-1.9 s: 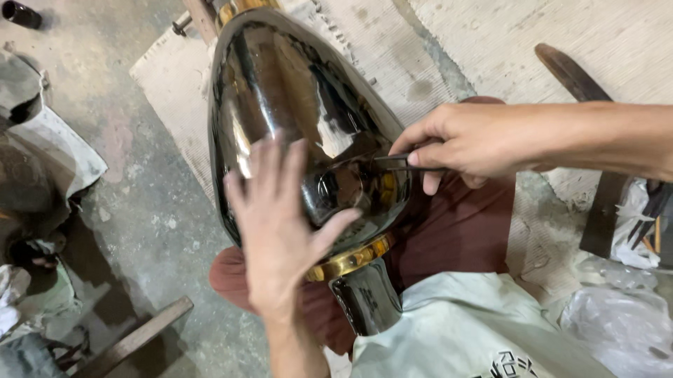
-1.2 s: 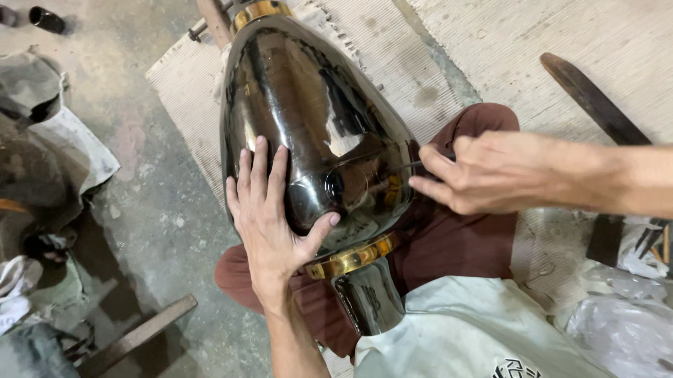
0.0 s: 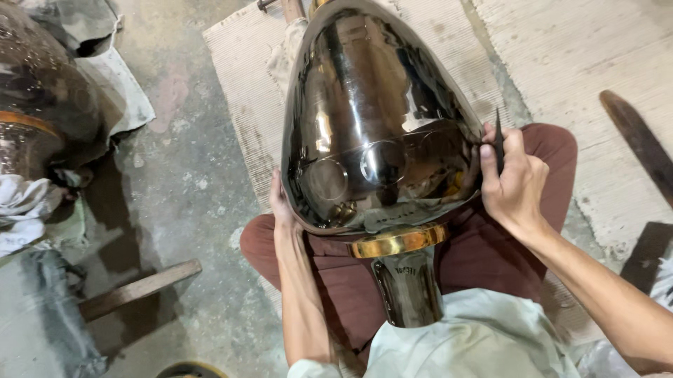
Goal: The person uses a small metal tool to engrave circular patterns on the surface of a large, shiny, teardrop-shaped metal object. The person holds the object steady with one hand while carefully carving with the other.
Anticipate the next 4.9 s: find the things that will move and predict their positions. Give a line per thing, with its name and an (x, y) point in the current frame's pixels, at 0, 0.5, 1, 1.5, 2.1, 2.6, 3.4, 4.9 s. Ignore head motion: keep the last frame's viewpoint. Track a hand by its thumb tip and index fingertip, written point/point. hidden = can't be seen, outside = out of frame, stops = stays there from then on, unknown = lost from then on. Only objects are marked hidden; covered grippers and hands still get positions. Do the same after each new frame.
small dark metal divider compass: (500, 145) (509, 125) (530, 150) (532, 154) (506, 154) (529, 169) (488, 139) (544, 123)
left hand: (272, 151)/(303, 137) (281, 165)/(292, 143) (276, 176)/(283, 152) (264, 172)/(283, 147) (272, 157)/(298, 137) (270, 149)/(295, 136) (292, 131)/(279, 109) (280, 158)/(299, 151)
right hand: (477, 122)/(484, 114) (483, 106)/(480, 107) (501, 142)/(490, 132) (504, 148)/(492, 142) (462, 153)/(471, 159) (477, 159)/(486, 153) (461, 110)/(439, 130) (523, 95)/(505, 127)

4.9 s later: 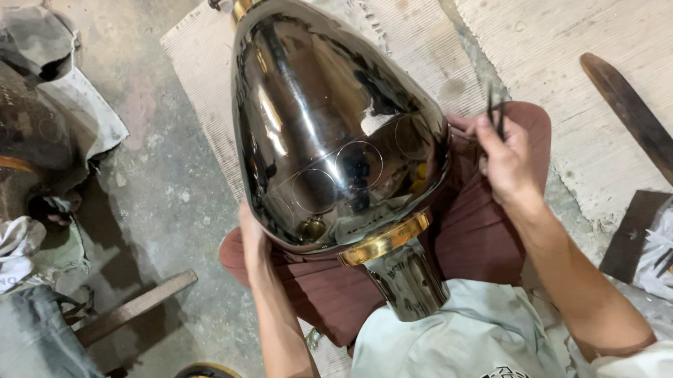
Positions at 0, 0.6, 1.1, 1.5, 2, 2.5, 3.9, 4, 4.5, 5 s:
shiny dark metal vase with gold bands: (334, 130) (337, 135) (334, 138) (333, 138) (331, 138) (330, 142) (337, 158) (338, 157) (343, 152) (343, 150)
small dark metal divider compass: (496, 116) (466, 127) (511, 188) (434, 211) (426, 207) (428, 205) (400, 202) (392, 195) (385, 190) (373, 183)
left hand: (242, 173)/(264, 161) (226, 167)/(253, 141) (326, 216)/(285, 190) (395, 217)/(394, 186) (396, 215)/(394, 185) (387, 218)/(388, 197) (357, 219)/(330, 176) (359, 213)/(329, 168) (358, 208)/(327, 159) (373, 202)/(326, 153)
right hand: (470, 89)/(460, 122) (440, 107)/(440, 126) (486, 201)/(485, 156) (438, 233)/(438, 195) (435, 227)/(428, 192) (424, 228)/(431, 185) (435, 223)/(418, 209) (434, 218)/(419, 204) (433, 196)/(423, 188) (429, 192)/(430, 183)

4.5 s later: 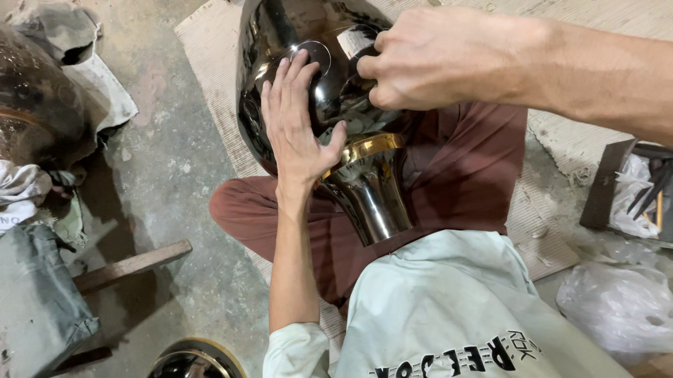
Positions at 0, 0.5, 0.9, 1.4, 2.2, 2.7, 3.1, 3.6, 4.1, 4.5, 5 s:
shiny dark metal vase with gold bands: (328, 61) (329, 60) (322, 66) (312, 69) (303, 72) (301, 74) (296, 69) (296, 68) (304, 69) (307, 64) (311, 65)
small dark metal divider compass: (364, 86) (353, 79) (344, 73) (356, 78) (374, 86) (375, 95) (384, 89) (358, 90) (386, 101) (389, 106) (409, 77)
left hand: (343, 124)/(314, 64) (356, 118)/(313, 60) (355, 121)/(321, 84) (369, 135)/(363, 108) (371, 129)/(367, 98) (387, 120)/(356, 96) (377, 91)/(368, 81) (348, 136)/(294, 50) (331, 134)/(292, 41) (329, 136)/(294, 44) (328, 123)/(282, 52)
right hand: (404, 89)/(396, 83) (401, 84)/(402, 77) (379, 47)/(384, 50) (376, 80)/(365, 72) (388, 85)/(393, 73) (377, 90)/(413, 105) (374, 80)/(379, 84) (372, 89)/(371, 83) (424, 106)/(379, 104) (419, 115)/(387, 92) (402, 99)/(399, 92)

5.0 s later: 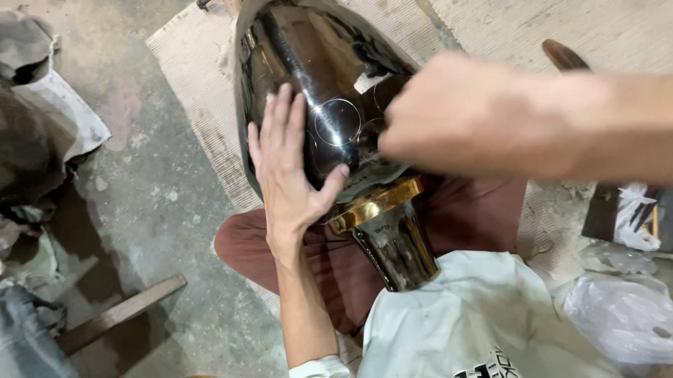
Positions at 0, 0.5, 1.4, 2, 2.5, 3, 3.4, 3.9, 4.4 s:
small dark metal divider compass: (429, 111) (439, 81) (481, 146) (439, 143) (436, 142) (435, 144) hidden hidden hidden
left hand: (347, 167)/(294, 94) (271, 156)/(233, 125) (397, 188)/(384, 174) (403, 179)/(402, 149) (401, 177)/(401, 149) (400, 178)/(400, 150) (398, 179)/(398, 150) (389, 183)/(380, 157) (371, 190)/(345, 157)
right hand: (434, 148)/(430, 140) (425, 56)/(415, 83) (469, 163)/(472, 115) (449, 164)/(440, 131) (442, 162)/(435, 127) (434, 168)/(440, 128) (451, 139)/(419, 121) (442, 136)/(418, 118) (420, 131)/(433, 113)

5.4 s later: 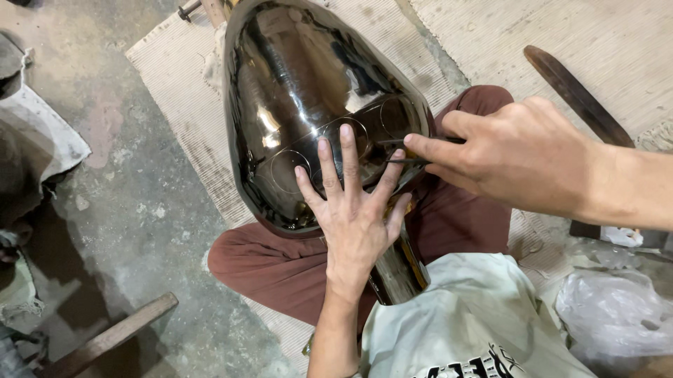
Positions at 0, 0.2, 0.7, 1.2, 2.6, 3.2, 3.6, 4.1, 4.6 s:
shiny dark metal vase with gold bands: (324, 120) (324, 119) (324, 120) (322, 120) (318, 129) (311, 124) (318, 123) (325, 116) (322, 108)
small dark metal divider compass: (417, 150) (418, 150) (407, 148) (410, 139) (440, 152) (383, 154) (415, 161) hidden hidden
left hand: (409, 194)/(402, 150) (409, 193)/(401, 151) (404, 196)/(398, 161) (394, 198)/(391, 167) (412, 152)/(406, 146) (362, 196)/(299, 125) (357, 196)/(298, 122) (337, 192)/(293, 113) (315, 165)/(273, 90)
right hand: (442, 173)/(409, 134) (448, 174)/(409, 134) (441, 161)/(410, 124) (438, 149)/(389, 130) (416, 139)/(444, 152) (408, 156)/(388, 151) (452, 170)/(402, 168) (451, 147)/(402, 134) (443, 143)/(429, 122)

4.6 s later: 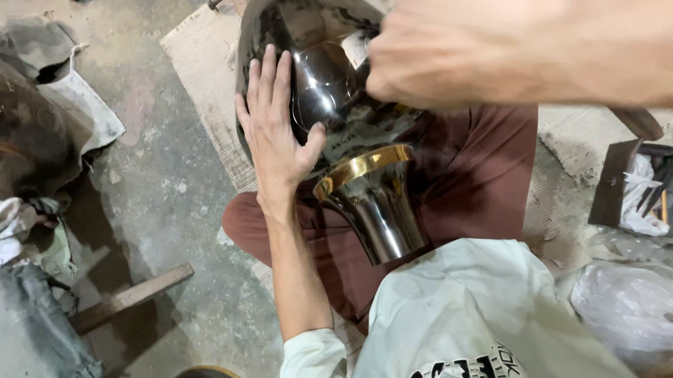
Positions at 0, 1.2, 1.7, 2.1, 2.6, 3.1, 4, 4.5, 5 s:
shiny dark metal vase with gold bands: (328, 71) (326, 88) (325, 89) (322, 91) stops
small dark metal divider compass: hidden (382, 136) (381, 135) (377, 137) (396, 146) (398, 142) (386, 142) (371, 126) (386, 126)
left hand: (321, 129)/(282, 52) (373, 128)/(279, 97) (371, 129)/(279, 96) (371, 131)/(279, 95) (369, 157)/(291, 115) (369, 156)/(295, 119) (368, 146)/(295, 112) (370, 139)/(292, 108) (374, 127)/(292, 102)
right hand: (439, 98)/(427, 79) (399, 160)/(384, 127) (394, 161)/(385, 123) (390, 154)/(384, 117) (400, 162)/(372, 143) (416, 160)/(392, 139) (415, 164)/(393, 143) (409, 130)/(393, 115) (407, 132)/(392, 110)

